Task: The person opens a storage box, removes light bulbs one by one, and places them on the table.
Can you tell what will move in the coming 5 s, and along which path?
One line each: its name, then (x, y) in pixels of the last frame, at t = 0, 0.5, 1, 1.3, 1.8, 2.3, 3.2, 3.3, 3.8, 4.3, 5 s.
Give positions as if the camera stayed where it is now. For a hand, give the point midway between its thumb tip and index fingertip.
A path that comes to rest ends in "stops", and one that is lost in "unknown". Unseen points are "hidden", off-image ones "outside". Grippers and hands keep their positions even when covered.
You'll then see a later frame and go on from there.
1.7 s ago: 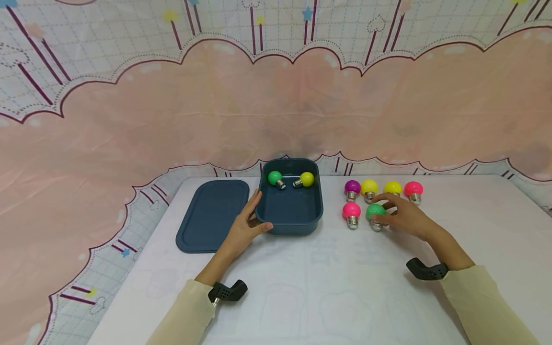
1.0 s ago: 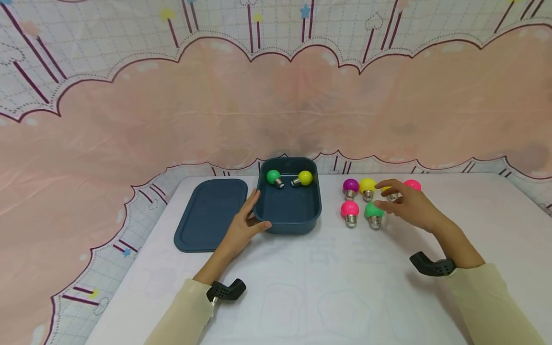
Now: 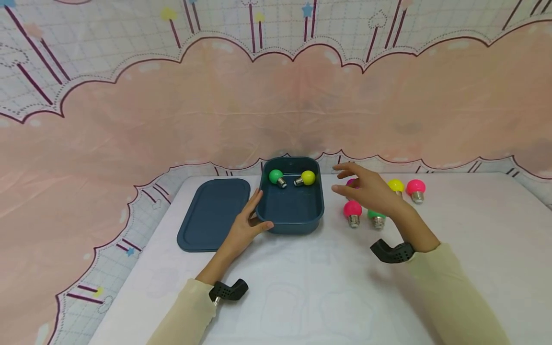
yellow light bulb: (306, 178) (306, 178) (306, 178) (306, 178) hidden hidden (293, 184) (291, 186) (290, 195) stops
right hand: (327, 179) (305, 176) (293, 174) (287, 173) (283, 174) (284, 172) (287, 179) (286, 181) (283, 191) (282, 194) (282, 195)

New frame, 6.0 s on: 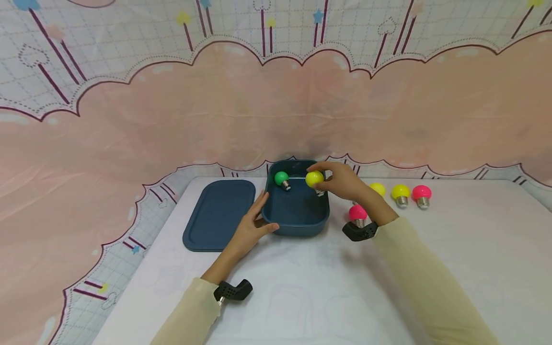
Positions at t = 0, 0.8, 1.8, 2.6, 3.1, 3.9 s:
yellow light bulb: (315, 181) (356, 179) (408, 204) (411, 219) stops
right hand: (305, 179) (347, 178) (396, 202) (399, 214) stops

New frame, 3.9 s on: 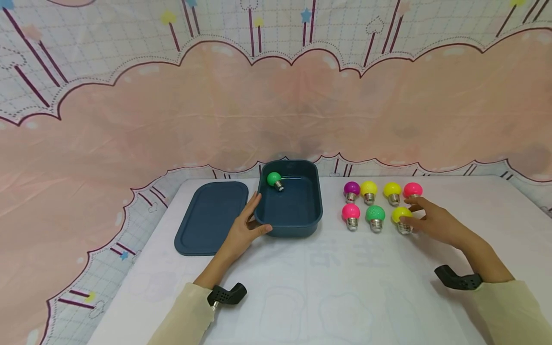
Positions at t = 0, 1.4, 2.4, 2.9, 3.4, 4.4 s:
right hand: (395, 211) (375, 194) (312, 185) (291, 181) (279, 180) (268, 178)

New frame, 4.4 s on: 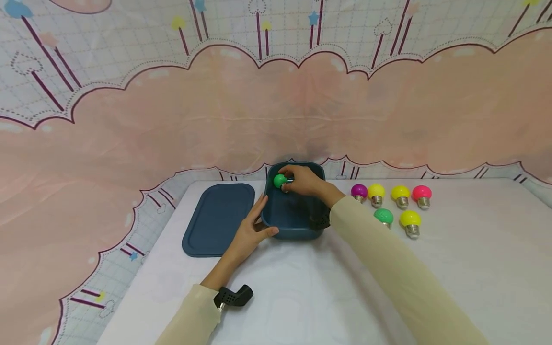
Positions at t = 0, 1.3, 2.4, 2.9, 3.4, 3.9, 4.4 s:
green light bulb: (280, 181) (279, 192) (279, 195) (281, 197) (285, 183) (301, 176) (319, 177)
right hand: (274, 180) (271, 191) (271, 195) (272, 196) (275, 184) (291, 176) (309, 177)

